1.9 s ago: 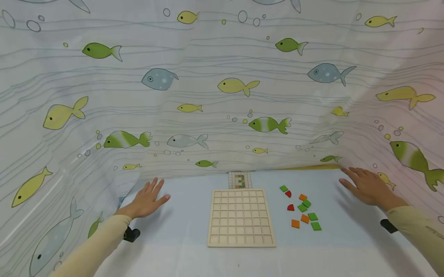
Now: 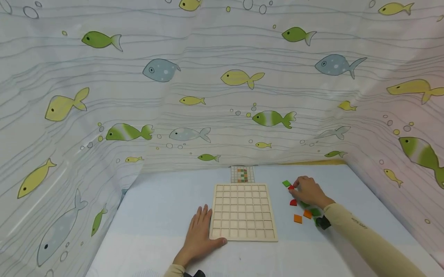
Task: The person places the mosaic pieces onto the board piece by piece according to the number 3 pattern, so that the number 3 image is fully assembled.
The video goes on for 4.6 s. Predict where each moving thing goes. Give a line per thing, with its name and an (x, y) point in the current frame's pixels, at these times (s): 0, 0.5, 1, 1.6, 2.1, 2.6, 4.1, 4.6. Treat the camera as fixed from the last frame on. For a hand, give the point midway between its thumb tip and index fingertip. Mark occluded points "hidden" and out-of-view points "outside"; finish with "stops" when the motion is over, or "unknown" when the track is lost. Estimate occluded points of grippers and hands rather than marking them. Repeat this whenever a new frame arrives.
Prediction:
red quarter-circle mosaic piece: (291, 188) (292, 187) (292, 188) (289, 184) (271, 185) (259, 187) (249, 192) (249, 193)
right hand: (290, 192) (290, 191) (290, 191) (287, 187) (269, 187) (256, 190) (246, 195) (245, 196)

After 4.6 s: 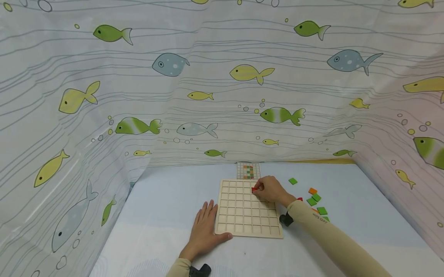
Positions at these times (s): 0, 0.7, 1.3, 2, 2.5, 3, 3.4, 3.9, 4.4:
right hand: (251, 193) (251, 192) (251, 193) (251, 193) (251, 193) (251, 192) (253, 189) (269, 181) (292, 184)

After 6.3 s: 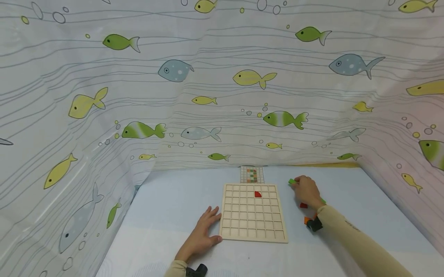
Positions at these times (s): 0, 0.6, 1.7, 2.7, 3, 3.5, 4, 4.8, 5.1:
green square mosaic piece: (292, 182) (279, 184) (262, 192) (252, 194) stops
right hand: (292, 183) (278, 185) (260, 193) (250, 195) stops

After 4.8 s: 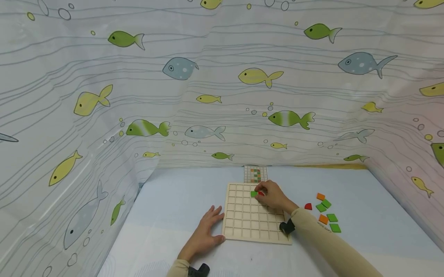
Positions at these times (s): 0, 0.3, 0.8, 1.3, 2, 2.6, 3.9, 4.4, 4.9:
right hand: (252, 195) (252, 195) (252, 194) (262, 186) (309, 187) (323, 194) (322, 198) stops

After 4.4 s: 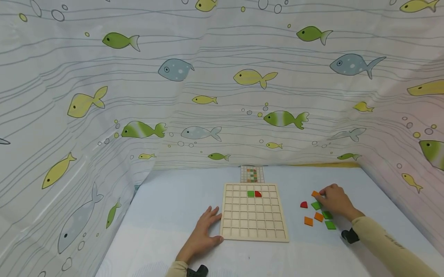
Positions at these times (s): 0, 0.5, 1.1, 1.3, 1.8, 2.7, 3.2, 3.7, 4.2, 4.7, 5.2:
orange square mosaic piece: (316, 194) (314, 192) (304, 189) (299, 188) (284, 188) (261, 189) (250, 189) (245, 192) stops
right hand: (317, 198) (316, 196) (304, 193) (300, 192) (285, 190) (260, 191) (249, 191) (244, 194) stops

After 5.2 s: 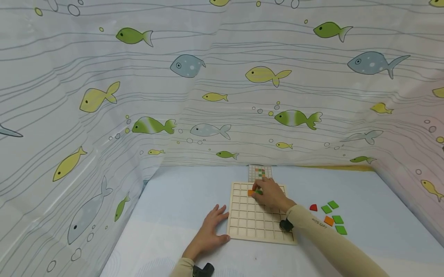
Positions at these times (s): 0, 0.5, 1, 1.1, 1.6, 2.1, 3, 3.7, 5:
green square mosaic piece: (333, 205) (333, 205) (333, 205) (333, 205) (333, 205) (333, 205) (333, 205) (333, 205) (321, 202)
right hand: (249, 194) (250, 194) (253, 195) (253, 194) (253, 194) (254, 191) (306, 192) (323, 208) (321, 204)

